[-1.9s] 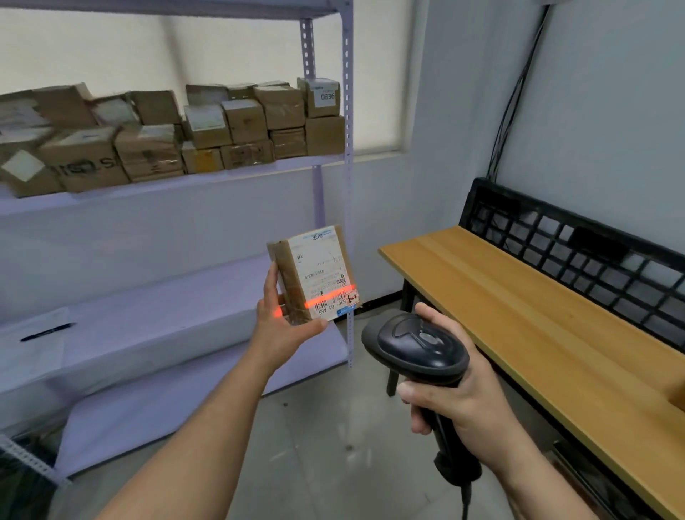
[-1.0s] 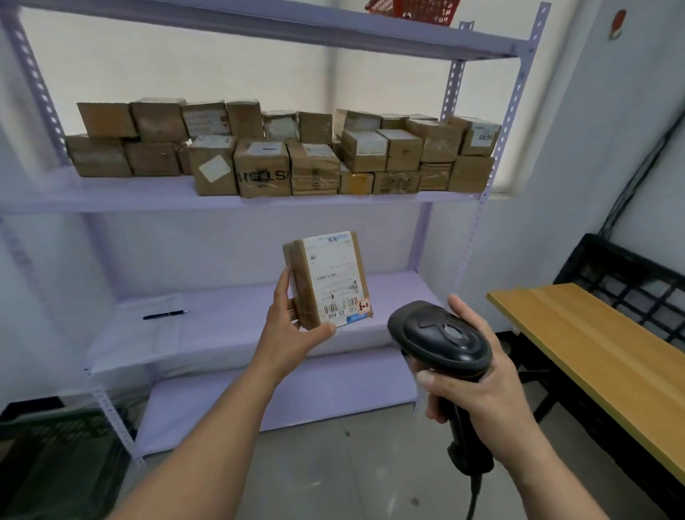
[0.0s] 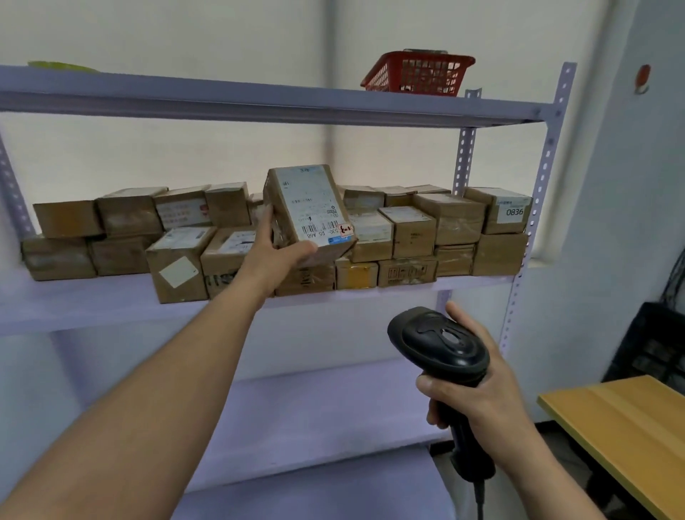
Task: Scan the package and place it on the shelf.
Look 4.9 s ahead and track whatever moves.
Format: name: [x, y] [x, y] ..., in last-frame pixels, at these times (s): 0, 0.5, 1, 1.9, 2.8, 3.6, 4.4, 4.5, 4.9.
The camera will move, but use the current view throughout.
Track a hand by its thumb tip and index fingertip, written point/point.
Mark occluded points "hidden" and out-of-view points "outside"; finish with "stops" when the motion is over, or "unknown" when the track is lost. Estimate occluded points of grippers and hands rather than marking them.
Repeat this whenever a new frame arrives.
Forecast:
black handheld barcode scanner: [444, 362] [403, 323] [402, 318] [501, 415] hidden hidden hidden hidden hidden
small cardboard box with white and blue label: [309, 213] [310, 221] [320, 219] [321, 225] hidden hidden hidden hidden hidden
left hand: [316, 245]/[273, 203] [307, 207]/[284, 188] [326, 224]/[315, 198] [400, 354]/[381, 314] outside unknown
right hand: [417, 390]/[442, 306] [379, 346]/[403, 279] [380, 337]/[405, 275] [464, 430]/[510, 357] unknown

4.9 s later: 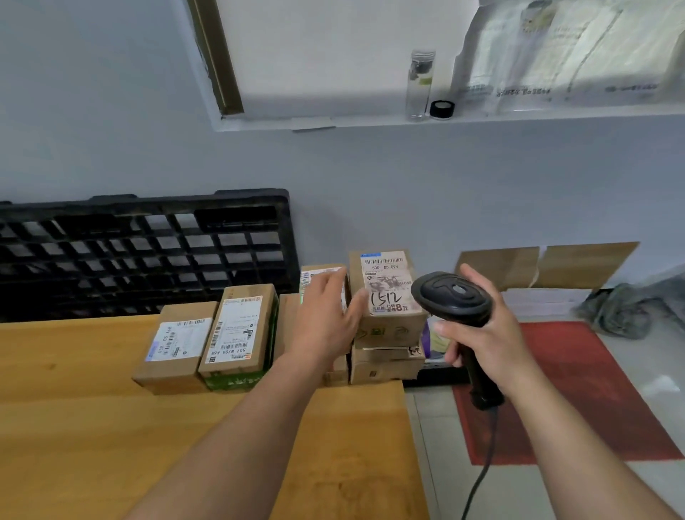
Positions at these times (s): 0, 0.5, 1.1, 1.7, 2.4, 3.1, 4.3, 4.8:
black handheld barcode scanner: [457, 313] [423, 306] [408, 305] [389, 320] [29, 461] outside hidden hidden
cardboard box marked 1512: [386, 295] [386, 295] [355, 284] [331, 277] outside outside hidden hidden
left hand: [363, 284]/[344, 258] [350, 297]/[341, 274] [341, 297]/[323, 271] [309, 307]/[292, 255] [30, 432]/outside outside unknown
right hand: [432, 328]/[457, 265] [400, 321]/[419, 266] [387, 322]/[406, 261] [356, 344]/[391, 259] outside/[37, 339] outside unknown

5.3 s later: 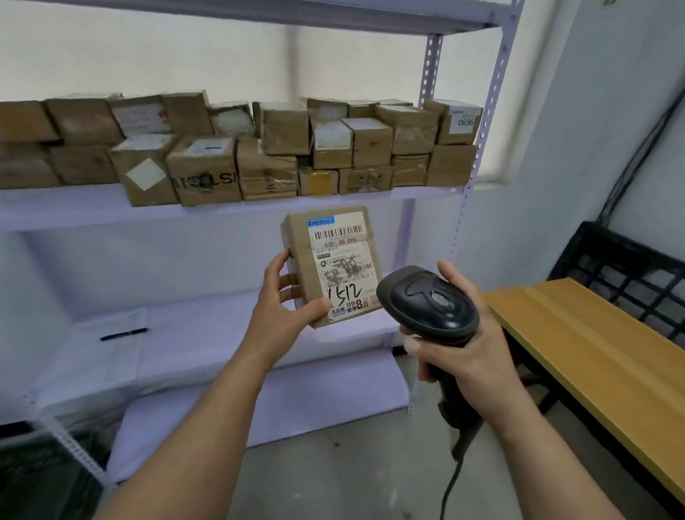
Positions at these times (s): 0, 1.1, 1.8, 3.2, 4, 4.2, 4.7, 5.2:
black handheld barcode scanner: [433, 322] [275, 184] [275, 188] [416, 289] outside outside hidden hidden
cardboard box marked 1512: [333, 266] [177, 81] [197, 104] [206, 104] hidden hidden hidden hidden
left hand: [326, 299]/[293, 249] [193, 108]/[159, 78] [217, 119]/[206, 96] [371, 273]/[361, 245] outside/[684, 436] outside outside outside
right hand: [402, 347]/[439, 264] [260, 206]/[273, 140] [260, 208]/[277, 148] [381, 308]/[432, 236] outside outside unknown

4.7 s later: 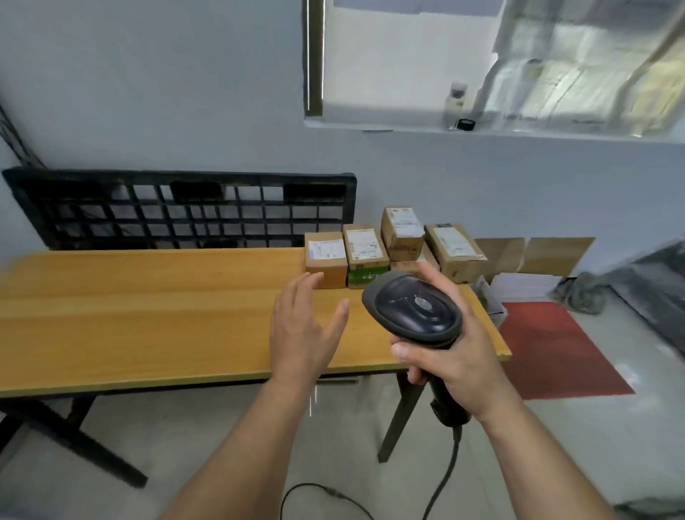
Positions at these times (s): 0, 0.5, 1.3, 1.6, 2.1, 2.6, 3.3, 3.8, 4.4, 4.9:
black handheld barcode scanner: [418, 325] [482, 279] [513, 240] [495, 249] [518, 243] [543, 218] [481, 224] [468, 227] [451, 235] [394, 339]
flat cardboard box with black tape: [456, 252] [456, 252] [456, 252] [456, 252] [464, 249] [468, 208] [346, 203] [337, 201] [327, 229] [192, 388]
left hand: [343, 300]/[321, 272] [405, 275]/[388, 249] [460, 240]/[442, 228] [452, 245]/[444, 238] [472, 256]/[458, 247] [481, 239]/[452, 207] [376, 246]/[316, 195] [364, 245]/[309, 192] [360, 269]/[296, 231] [267, 430]/[131, 454]
right hand: [392, 353]/[415, 265] [459, 297]/[486, 232] [499, 253]/[508, 215] [484, 257]/[486, 228] [506, 251]/[511, 220] [527, 229]/[541, 186] [483, 246]/[456, 183] [463, 254]/[445, 189] [453, 261]/[426, 197] [392, 389]/[360, 285]

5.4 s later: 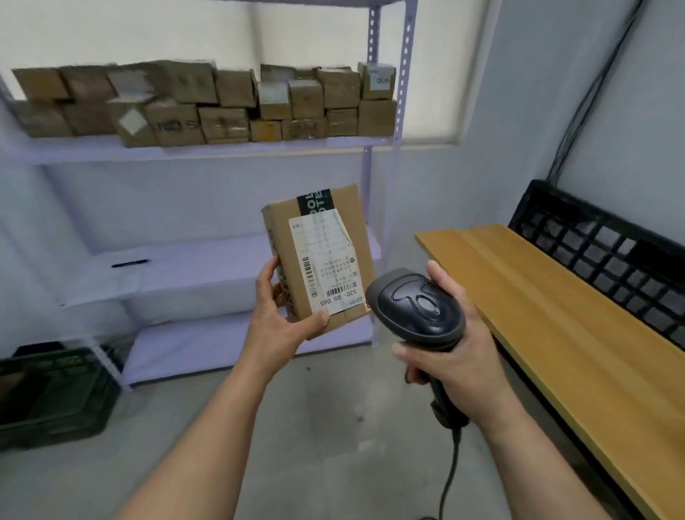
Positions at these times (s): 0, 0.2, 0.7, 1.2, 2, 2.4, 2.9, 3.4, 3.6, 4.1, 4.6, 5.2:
black handheld barcode scanner: [422, 326] [339, 296] [232, 238] [193, 193] [108, 167] [95, 146] [109, 142] [116, 148] [127, 155] [207, 200] [345, 258] [519, 305]
flat cardboard box with black tape: [320, 261] [250, 250] [162, 219] [139, 189] [79, 143] [72, 110] [102, 128] [102, 128] [102, 128] [102, 128] hidden hidden
left hand: [325, 316]/[280, 253] [257, 303]/[205, 245] [170, 261]/[112, 214] [145, 217]/[99, 179] [63, 170]/[28, 134] [50, 123]/[30, 102] [78, 122]/[63, 105] [80, 126]/[41, 98] [100, 145]/[83, 126] [213, 215]/[209, 195] [333, 263]/[333, 242] [476, 303]/[478, 274]
right hand: [393, 353]/[425, 266] [316, 325]/[333, 239] [217, 268]/[220, 192] [183, 215]/[185, 160] [101, 186]/[99, 141] [91, 165]/[86, 117] [106, 162]/[100, 114] [111, 166]/[111, 119] [121, 172]/[124, 126] [196, 216]/[210, 168] [323, 269]/[364, 221] [483, 308]/[552, 272]

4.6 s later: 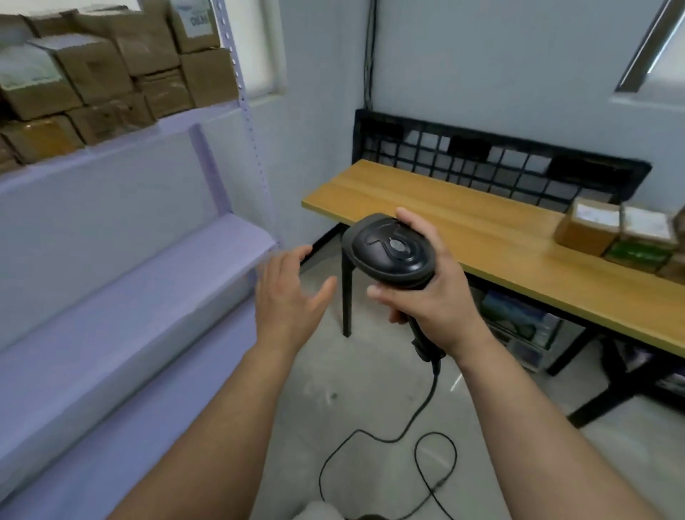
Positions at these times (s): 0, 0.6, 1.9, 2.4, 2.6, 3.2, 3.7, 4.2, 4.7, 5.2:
black handheld barcode scanner: [394, 266] [550, 224] outside outside outside outside outside [681, 138] [651, 150] [648, 153]
small cardboard box with green-edged label: hidden outside outside outside outside outside [640, 156] [577, 136] [563, 138] [531, 143]
left hand: [333, 278]/[308, 253] [467, 239]/[449, 213] [683, 187]/[667, 171] outside outside outside [644, 176]/[624, 131] [580, 160]/[564, 114] [574, 159]/[545, 118] [540, 169]/[518, 120]
right hand: [368, 293]/[394, 211] [518, 241]/[558, 182] outside outside outside outside outside [661, 144]/outside [624, 160]/[655, 121] [628, 163]/[643, 126]

